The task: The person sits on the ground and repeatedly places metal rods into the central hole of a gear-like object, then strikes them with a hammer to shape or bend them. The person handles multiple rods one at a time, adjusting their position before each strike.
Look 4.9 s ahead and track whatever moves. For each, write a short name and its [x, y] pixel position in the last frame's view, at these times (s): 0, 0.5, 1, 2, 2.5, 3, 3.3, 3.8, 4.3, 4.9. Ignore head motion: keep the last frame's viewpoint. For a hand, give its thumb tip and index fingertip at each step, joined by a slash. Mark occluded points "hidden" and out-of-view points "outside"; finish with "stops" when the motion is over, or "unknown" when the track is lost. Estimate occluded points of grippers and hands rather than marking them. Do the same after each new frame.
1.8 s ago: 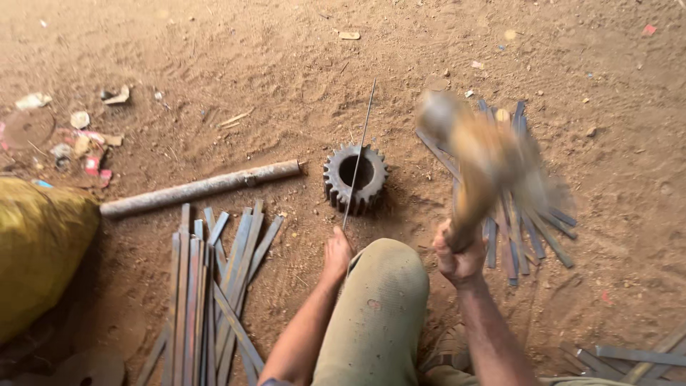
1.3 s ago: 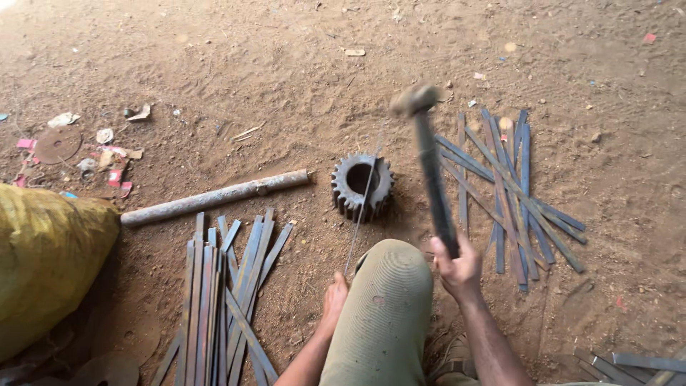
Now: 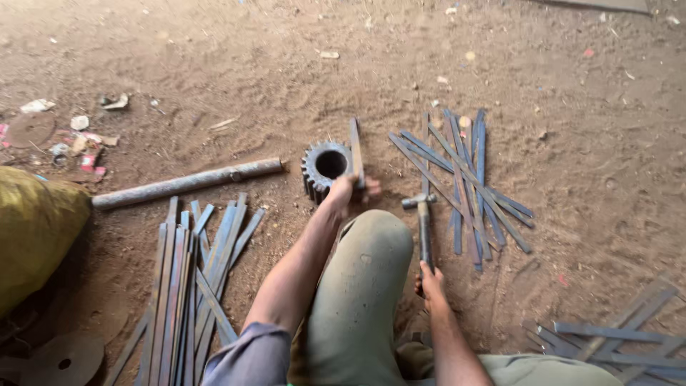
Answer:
ball-peen hammer: [424, 231] [424, 227] [419, 238] [373, 185] [419, 236] [419, 232] [416, 232] [418, 233] [416, 206] [412, 213]
flat steel strip: [357, 153] [364, 138] [340, 158] [327, 197] [340, 171] [371, 126] [368, 135] [435, 197] stops
flat steel strip: [218, 311] [218, 311] [218, 311] [218, 311] [218, 311] [218, 311] [218, 311] [218, 311] [209, 333] [160, 318]
left hand: [356, 174]/[374, 181] [368, 151]/[386, 157] [317, 209]/[315, 216] [279, 297]/[284, 321] [323, 230]/[324, 240] [365, 139]/[381, 141] [380, 158]/[382, 160] [336, 229]/[327, 226] [256, 364]/[235, 383] outside
right hand: [422, 259]/[420, 264] [419, 261]/[417, 269] [408, 269]/[408, 273] [385, 238]/[395, 219] [413, 261]/[412, 266] [406, 267]/[410, 274] [402, 269]/[406, 279] [394, 272]/[403, 276] [378, 262]/[385, 264] [383, 265]/[390, 269]

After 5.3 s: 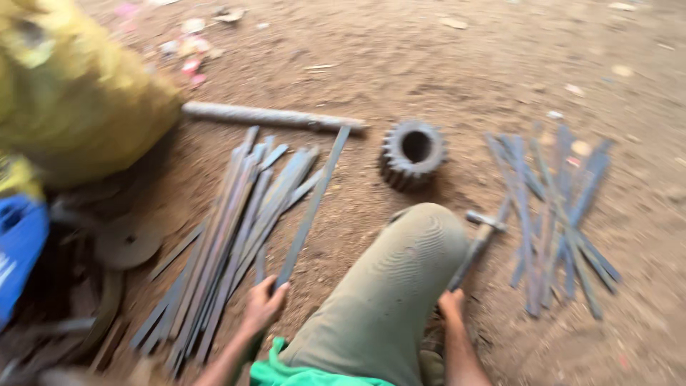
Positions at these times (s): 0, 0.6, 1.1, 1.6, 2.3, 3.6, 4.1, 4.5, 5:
ball-peen hammer: [474, 250] [481, 258] [478, 257] [475, 261] [475, 259] [468, 210] [429, 162] [552, 94] [453, 144]
flat steel strip: [311, 212] [452, 141] [467, 104] [440, 129] [469, 104] [395, 156] [374, 182] [372, 193] [369, 198]
left hand: [288, 283]/[287, 288] [427, 168]/[439, 173] [454, 140]/[469, 152] [421, 168]/[422, 178] [426, 164]/[424, 175] [349, 227]/[351, 238] [338, 249]/[340, 263] [326, 269]/[325, 284] [325, 276]/[321, 285]
right hand: [440, 280]/[446, 288] [445, 286]/[446, 295] [458, 271]/[443, 278] [454, 269]/[445, 275] [455, 269]/[447, 277] [450, 258]/[453, 257] [424, 213]/[433, 215] [480, 175]/[490, 166] [446, 197]/[453, 192]

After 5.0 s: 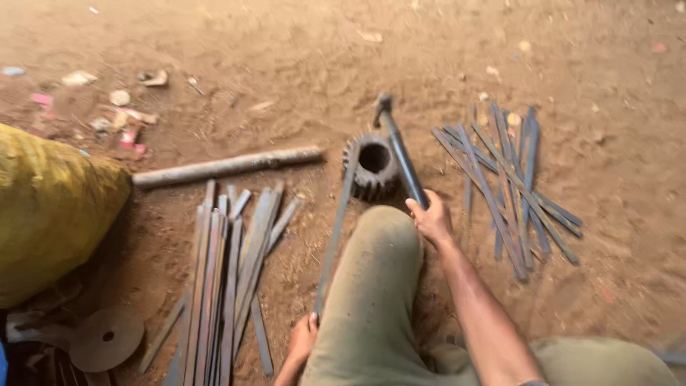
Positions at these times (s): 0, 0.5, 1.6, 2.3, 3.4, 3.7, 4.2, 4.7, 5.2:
ball-peen hammer: [400, 152] [450, 240] [450, 172] [495, 127] [457, 246] [457, 244] [452, 248] [451, 243] [457, 236]
flat steel strip: [338, 225] [373, 158] [373, 190] [363, 209] [388, 140] [398, 118] [376, 143] [399, 154] hidden
left hand: [317, 312]/[316, 322] [370, 182]/[381, 194] [360, 256]/[350, 258] [338, 286]/[333, 308] [379, 171]/[391, 171] [393, 135]/[406, 139] [378, 181]/[378, 188] [382, 214]/[369, 213] [330, 248]/[323, 250]
right hand: [408, 202]/[413, 195] [436, 274]/[446, 280] [445, 238]/[463, 230] [461, 209]/[491, 198] [439, 276]/[457, 262] [440, 277]/[457, 263] [435, 276]/[451, 264] [432, 276]/[452, 263] [434, 271]/[447, 256]

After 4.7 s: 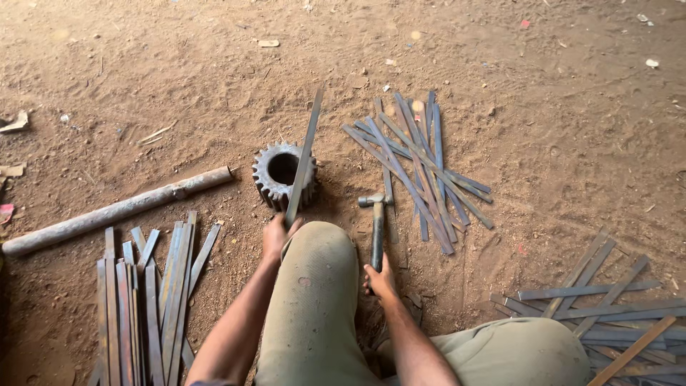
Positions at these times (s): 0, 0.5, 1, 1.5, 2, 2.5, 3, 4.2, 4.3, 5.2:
ball-peen hammer: [377, 232] [380, 225] [375, 227] [370, 229] [364, 231] [357, 229] [363, 221] [366, 261] [364, 260] [419, 216]
flat steel strip: [304, 158] hidden hidden hidden hidden hidden hidden [424, 155] stops
flat steel strip: [164, 297] [164, 297] [164, 297] [152, 313] [153, 356] [206, 351] [193, 230] [305, 151] [306, 150] [287, 162]
left hand: [301, 221]/[289, 222] [253, 269]/[248, 271] outside [208, 385]/outside outside outside [214, 327]/[198, 324] [304, 162]/[329, 165] [308, 164]/[331, 165] [280, 237]/[288, 255]
right hand: [365, 268]/[382, 251] [365, 264]/[375, 246] [355, 248]/[362, 235] [374, 223]/[385, 215] [373, 219]/[379, 218] [374, 202]/[381, 195] [378, 188]/[380, 184] [365, 288]/[382, 283] [362, 285]/[379, 282] [370, 221]/[359, 193]

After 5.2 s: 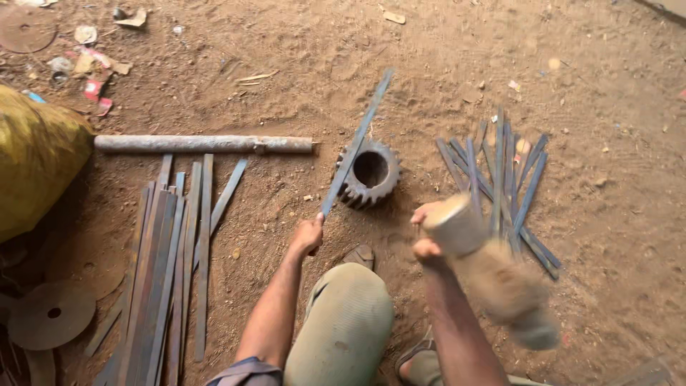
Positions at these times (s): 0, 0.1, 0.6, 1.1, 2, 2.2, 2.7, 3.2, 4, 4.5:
ball-peen hammer: [482, 268] [409, 202] [576, 236] [407, 150] [426, 218] [431, 258] [420, 255] [412, 258] [412, 263] [408, 251]
flat steel strip: [357, 143] [358, 139] [352, 151] [339, 186] [344, 187] [378, 110] [386, 103] [384, 143] [370, 151] [403, 128]
left hand: [321, 213]/[322, 232] [323, 210]/[324, 230] [317, 222]/[317, 244] [306, 258]/[305, 274] [318, 262]/[312, 272] [350, 195]/[338, 194] [355, 182]/[360, 191] [379, 160]/[394, 174] [340, 219]/[338, 232] [394, 145]/[407, 151]
right hand: [427, 251]/[425, 214] [399, 235]/[396, 224] [436, 213]/[449, 207] [388, 230]/[394, 227] [405, 265]/[409, 266] [412, 277]/[416, 285] [400, 279]/[408, 283] [400, 279]/[403, 287] stops

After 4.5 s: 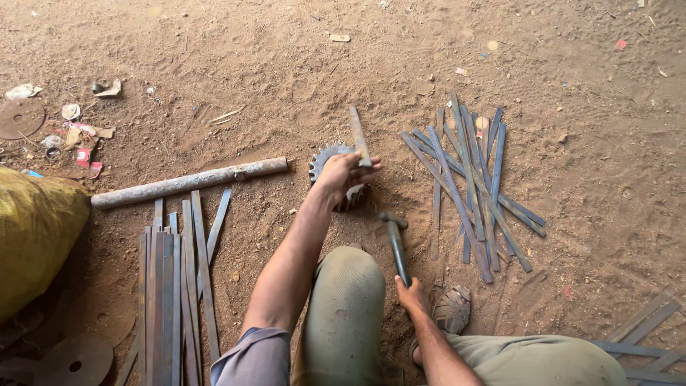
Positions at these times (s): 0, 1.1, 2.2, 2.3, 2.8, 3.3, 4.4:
ball-peen hammer: [397, 249] [413, 203] [385, 166] [366, 191] [398, 182] [382, 199] [418, 244]
flat steel strip: [359, 136] [342, 171] [328, 223] [327, 226] [325, 201] [331, 197] [347, 159]
left hand: [355, 153]/[368, 156] [328, 255]/[319, 255] [317, 320]/[301, 316] [316, 321]/[300, 315] [304, 280]/[295, 286] [308, 279]/[305, 284] [339, 176]/[345, 179]
right hand: [395, 276]/[404, 285] [398, 262]/[407, 258] [375, 223]/[385, 222] [369, 236]/[379, 236] [390, 247]/[395, 240] [387, 250]/[392, 248] [405, 265]/[406, 269]

